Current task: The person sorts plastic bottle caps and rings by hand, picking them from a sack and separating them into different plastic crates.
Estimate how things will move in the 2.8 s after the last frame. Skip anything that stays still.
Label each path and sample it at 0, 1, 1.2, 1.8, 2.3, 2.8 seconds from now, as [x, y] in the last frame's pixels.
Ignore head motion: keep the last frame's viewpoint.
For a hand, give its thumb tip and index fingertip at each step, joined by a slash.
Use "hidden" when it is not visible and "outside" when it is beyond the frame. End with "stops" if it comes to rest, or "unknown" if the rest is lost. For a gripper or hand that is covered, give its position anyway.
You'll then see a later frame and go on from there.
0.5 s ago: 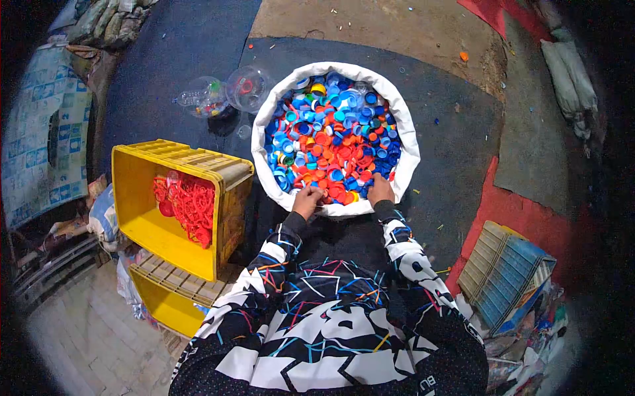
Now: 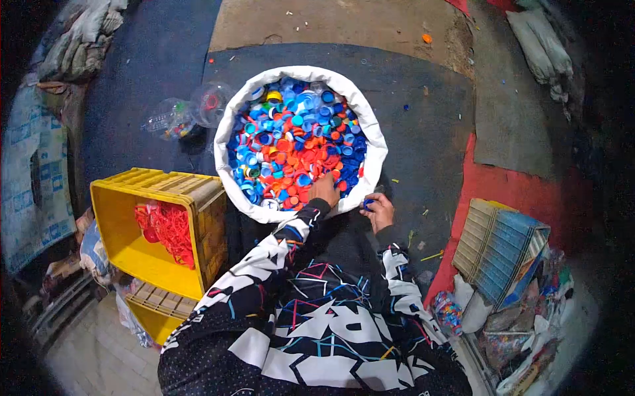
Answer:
dark blue bottle caps: [368, 205] [355, 188] [354, 186] [358, 187] [362, 187] hidden
left hand: [338, 189]/[331, 182] [294, 198]/[298, 190] [295, 196]/[297, 189] [282, 184]/[289, 194] [276, 182]/[285, 193] [275, 184]/[282, 188]
right hand: [370, 204]/[368, 197] [352, 179]/[351, 176] [350, 176]/[350, 174] [355, 179]/[355, 175] [371, 164]/[353, 167] [353, 185]/[357, 178]

